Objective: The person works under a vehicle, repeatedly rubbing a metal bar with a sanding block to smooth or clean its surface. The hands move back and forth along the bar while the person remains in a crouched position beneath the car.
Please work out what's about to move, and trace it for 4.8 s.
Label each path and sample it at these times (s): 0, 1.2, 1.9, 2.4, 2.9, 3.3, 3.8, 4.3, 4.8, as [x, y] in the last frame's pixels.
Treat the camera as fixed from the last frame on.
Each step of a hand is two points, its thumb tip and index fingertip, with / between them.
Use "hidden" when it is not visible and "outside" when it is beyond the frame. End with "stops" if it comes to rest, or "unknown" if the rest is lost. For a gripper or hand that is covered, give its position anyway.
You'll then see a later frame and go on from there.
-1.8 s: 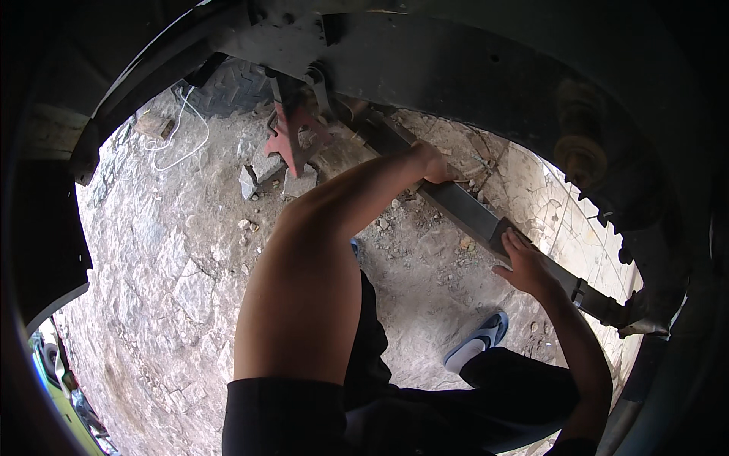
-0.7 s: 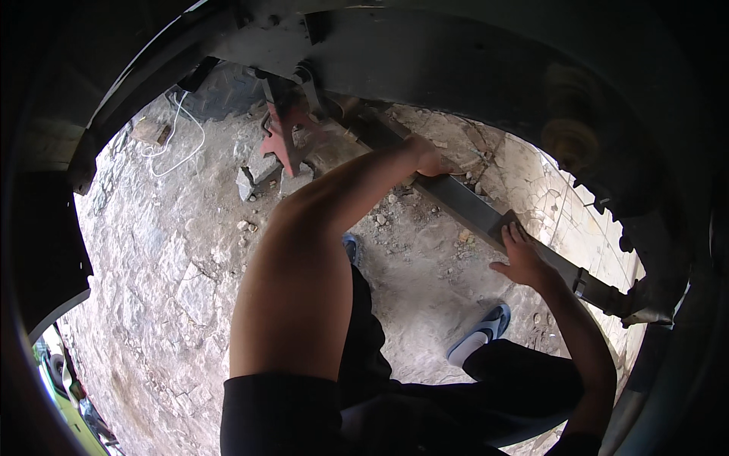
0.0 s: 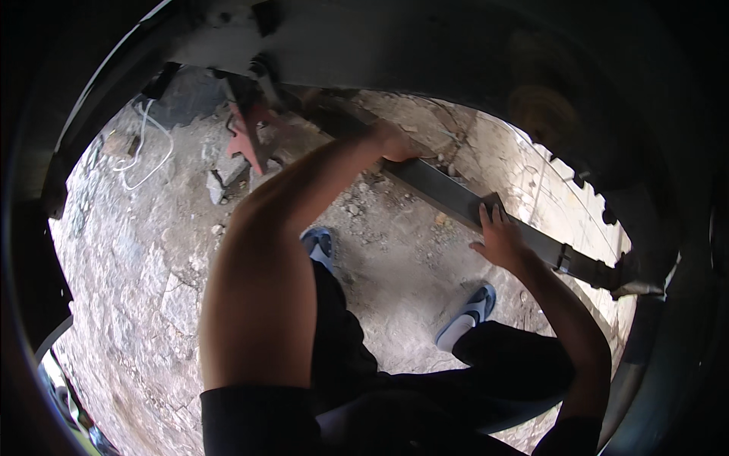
dark sandpaper sheet: [489, 210] [485, 201] [484, 206] [482, 204] [473, 205] [479, 208] [475, 207] [469, 200] [469, 216]
left hand: [420, 155]/[397, 147] [414, 152]/[386, 147] [415, 154]/[388, 150] [418, 153]/[390, 150] [418, 153]/[391, 150] [413, 153]/[390, 147] [414, 155]/[387, 151] [416, 157]/[388, 147] [415, 206]/[437, 166]
right hand: [472, 248]/[486, 206] [465, 245]/[474, 203] [454, 248]/[468, 213] [459, 246]/[466, 206] [456, 251]/[460, 207] [452, 255]/[462, 209] [448, 250]/[458, 208] [448, 239]/[454, 202] [454, 243]/[457, 208]

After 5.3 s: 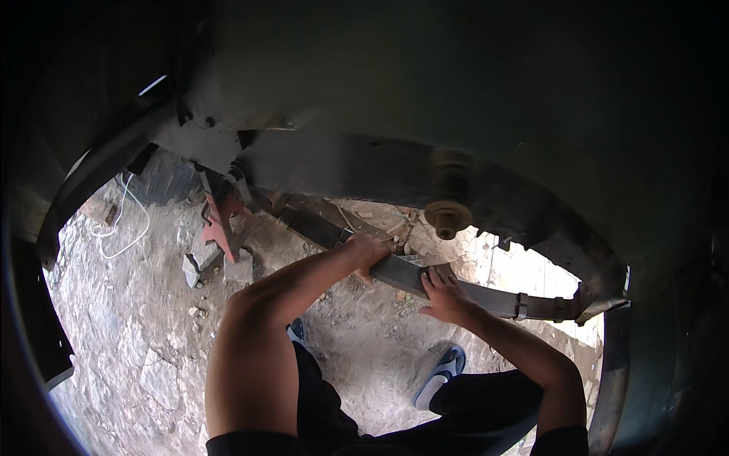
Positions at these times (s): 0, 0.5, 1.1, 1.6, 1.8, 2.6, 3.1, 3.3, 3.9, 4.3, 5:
dark sandpaper sheet: [439, 276] [421, 271] [394, 260] [379, 253] [387, 252] [353, 239] [360, 243] [353, 238] [346, 242] [357, 248] [352, 244]
left hand: [366, 287]/[391, 248] [363, 287]/[386, 248] [363, 234]/[342, 228] [352, 233]/[330, 227] [336, 227]/[323, 217] [326, 217]/[314, 216] [326, 216]/[312, 216] [325, 216]/[312, 217] [319, 236]/[321, 210] [305, 232]/[324, 212] [305, 228]/[324, 207]
right hand: [418, 313]/[423, 276] [407, 312]/[407, 274] [384, 307]/[379, 271] [377, 284]/[365, 259] [378, 265]/[369, 250] [345, 284]/[342, 238] [350, 288]/[342, 244] [352, 286]/[342, 244] [354, 290]/[337, 251] [355, 284]/[345, 244] [357, 280]/[341, 244]

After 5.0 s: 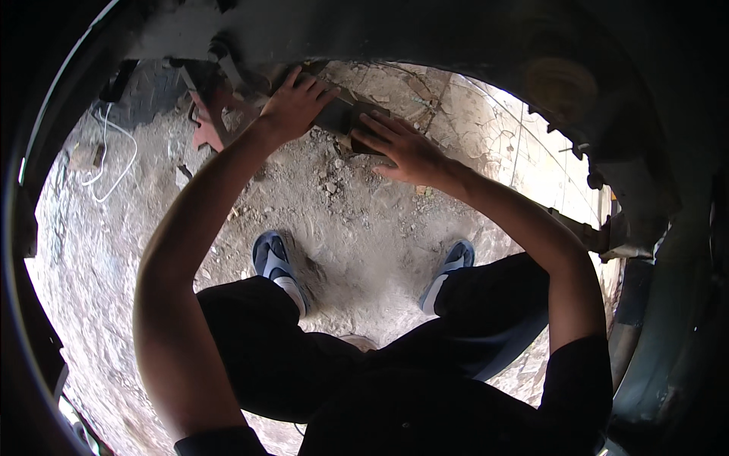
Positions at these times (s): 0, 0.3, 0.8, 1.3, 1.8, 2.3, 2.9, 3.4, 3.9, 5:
dark sandpaper sheet: [369, 128] [372, 129] [375, 131] [368, 125] [359, 136] [360, 140] [363, 134] [369, 130] [364, 139] [363, 130]
left hand: [311, 112]/[334, 86] [310, 115]/[332, 89] [313, 115]/[332, 92] [311, 118]/[329, 94] [314, 115]/[328, 95] [312, 117]/[329, 95] [307, 122]/[329, 95] [311, 117]/[329, 95] [314, 121]/[334, 95] [302, 124]/[325, 94]
right hand: [375, 169]/[357, 127] [372, 169]/[361, 123] [376, 166]/[357, 123] [368, 163]/[353, 118] [376, 156]/[352, 131] [379, 155]/[349, 135] [367, 177]/[354, 127] [368, 177]/[357, 128] [374, 181]/[358, 133] [365, 174]/[353, 127]

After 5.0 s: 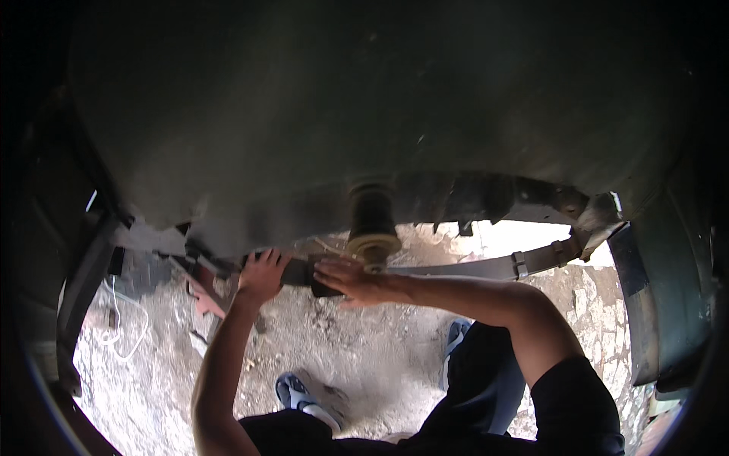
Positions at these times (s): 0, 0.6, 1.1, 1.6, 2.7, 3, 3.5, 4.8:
dark sandpaper sheet: [327, 275] [326, 279] [330, 277] [329, 272] [338, 277] [342, 275] [328, 267] [327, 266]

